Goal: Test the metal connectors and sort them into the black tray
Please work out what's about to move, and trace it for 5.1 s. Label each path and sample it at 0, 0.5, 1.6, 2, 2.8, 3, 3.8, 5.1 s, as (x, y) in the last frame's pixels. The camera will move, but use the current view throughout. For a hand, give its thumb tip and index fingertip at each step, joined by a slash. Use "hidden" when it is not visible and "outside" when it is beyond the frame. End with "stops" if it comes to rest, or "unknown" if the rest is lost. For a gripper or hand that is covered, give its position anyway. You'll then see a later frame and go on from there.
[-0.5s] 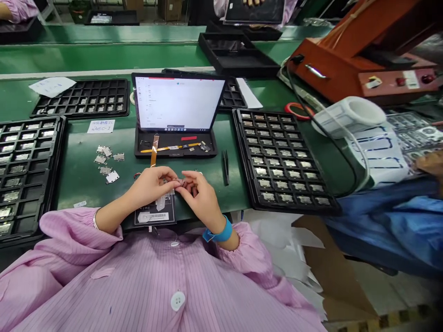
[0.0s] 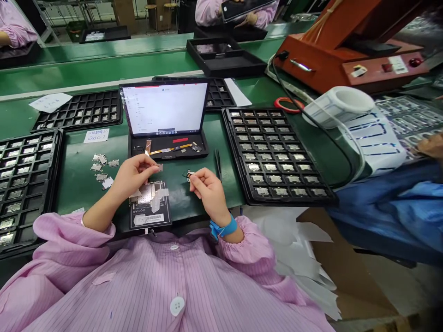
silver metal connector: (107, 183) hidden (175, 184) (176, 187) (167, 182) (169, 181) (168, 182) hidden
small black plug: (188, 174) (180, 183) hidden hidden hidden hidden hidden hidden
left hand: (165, 172)/(162, 173) (117, 168)/(116, 162) (173, 184)/(175, 183) (177, 186)/(173, 186) (157, 187)/(156, 185) (156, 187)/(156, 184) (163, 184)/(156, 184) (171, 186)/(172, 184)
right hand: (189, 174)/(192, 181) (183, 179)/(186, 183) (181, 179)/(184, 186) (179, 182)/(182, 188) (171, 178)/(177, 186) (172, 177)/(178, 185) (171, 178)/(177, 186) (171, 184)/(176, 187)

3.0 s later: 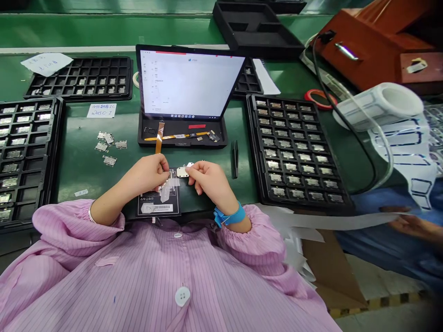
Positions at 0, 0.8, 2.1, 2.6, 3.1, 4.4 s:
left hand: (167, 176)/(166, 173) (175, 173)/(167, 173) (184, 177)/(184, 175) (184, 178)/(185, 175) (184, 178)/(184, 174) (182, 182)/(185, 166)

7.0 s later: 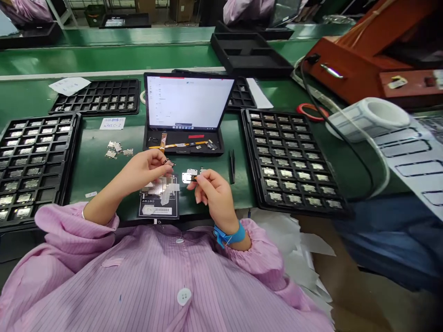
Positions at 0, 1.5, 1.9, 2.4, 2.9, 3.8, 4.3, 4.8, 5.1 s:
silver metal connector: (169, 164) (188, 178) (189, 180) (184, 177) (181, 178) (181, 178) (182, 177) hidden hidden
left hand: (172, 169)/(165, 168) (187, 179)/(185, 176) (191, 180)/(188, 177) (173, 177)/(169, 175) (168, 180)/(170, 178) (169, 179)/(169, 179) (178, 180)/(170, 178) (183, 182)/(186, 180) (184, 182)/(186, 180)
right hand: (197, 174)/(199, 183) (197, 178)/(198, 185) (191, 180)/(193, 188) (189, 176)/(194, 185) (186, 177)/(191, 184) stops

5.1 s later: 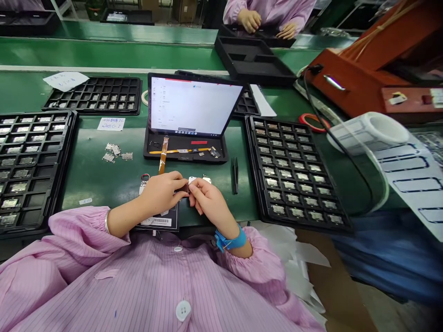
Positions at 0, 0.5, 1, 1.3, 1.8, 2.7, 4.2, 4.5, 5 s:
silver metal connector: (192, 180) (192, 180) (192, 180) (192, 180) (203, 185) (224, 196) (216, 201) stops
silver metal connector: (207, 180) (207, 180) (206, 182) (206, 183) (222, 186) stops
silver metal connector: hidden hidden hidden (182, 186) (190, 185) (205, 181) stops
left hand: (185, 190)/(187, 187) (185, 190)/(187, 186) (186, 193)/(186, 184) (189, 193)/(189, 178) (195, 190)/(194, 185) (201, 195)/(202, 190) (204, 186)/(207, 177) (200, 185)/(206, 174) (198, 188)/(201, 183)
right hand: (190, 184)/(191, 193) (187, 185)/(190, 193) (193, 187)/(193, 176) (205, 187)/(204, 181) (218, 188)/(221, 183) (227, 202)/(225, 192) (233, 202)/(225, 193) stops

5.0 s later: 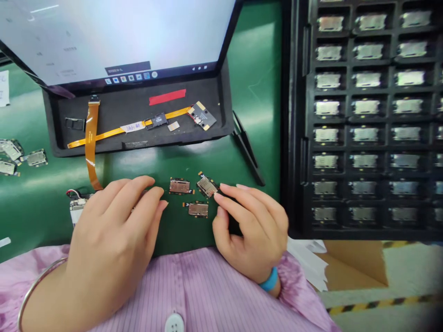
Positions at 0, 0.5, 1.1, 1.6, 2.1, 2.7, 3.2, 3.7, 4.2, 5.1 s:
silver metal connector: (206, 185) (195, 203) (170, 214) stops
silver metal connector: hidden (133, 209) (120, 209) (118, 201) (122, 206) (128, 205) (122, 204) (119, 209) (127, 213) (131, 198)
small black plug: hidden hidden hidden hidden hidden hidden hidden hidden (140, 213) (157, 190)
left hand: (156, 203)/(161, 194) (121, 193)/(130, 172) (108, 208)/(110, 209) (108, 208)/(112, 203) (117, 207)/(116, 201) (122, 213)/(118, 199) (119, 214)/(120, 194) (123, 223)/(125, 200) (120, 215)/(121, 213) (122, 197)/(126, 195)
right hand: (224, 206)/(214, 196) (217, 212)/(210, 198) (139, 236)/(132, 209) (146, 211)/(129, 204) (138, 208)/(118, 189) (135, 225)/(130, 207) (140, 215)/(131, 206) (138, 222)/(118, 212) (140, 211)/(150, 216) (162, 201)/(169, 199)

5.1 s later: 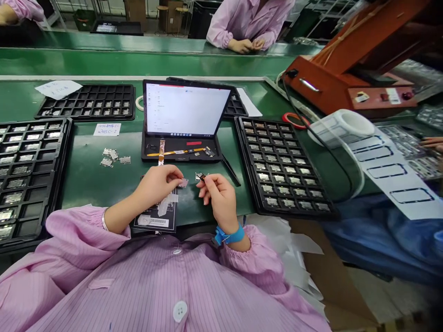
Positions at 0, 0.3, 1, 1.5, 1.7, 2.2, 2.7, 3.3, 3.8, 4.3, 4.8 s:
silver metal connector: (183, 184) (185, 181) (190, 175) stops
silver metal connector: (125, 160) (125, 160) (121, 157) (146, 167) (157, 172) (188, 184) (184, 189) (185, 183) (180, 189) (180, 190) hidden
small black plug: (201, 176) (203, 177) (193, 184) (193, 185) (196, 186) (193, 187) hidden hidden hidden hidden hidden
left hand: (182, 179)/(182, 180) (184, 183)/(189, 184) (125, 161)/(123, 156) (176, 173)/(170, 170) (187, 185)/(181, 180) (187, 183)/(188, 181) (188, 187)/(188, 185) (180, 178)/(176, 174) (171, 189)/(167, 183) (174, 189)/(167, 184) (184, 195)/(184, 192)
right hand: (206, 177)/(204, 184) (205, 180)/(205, 184) (199, 183)/(197, 183) (196, 184)/(197, 189) (198, 185)/(198, 192) (195, 186)/(197, 193) (189, 190)/(190, 197) (189, 182)/(191, 179) (184, 189)/(184, 186) (183, 189)/(183, 186) (186, 189)/(189, 183)

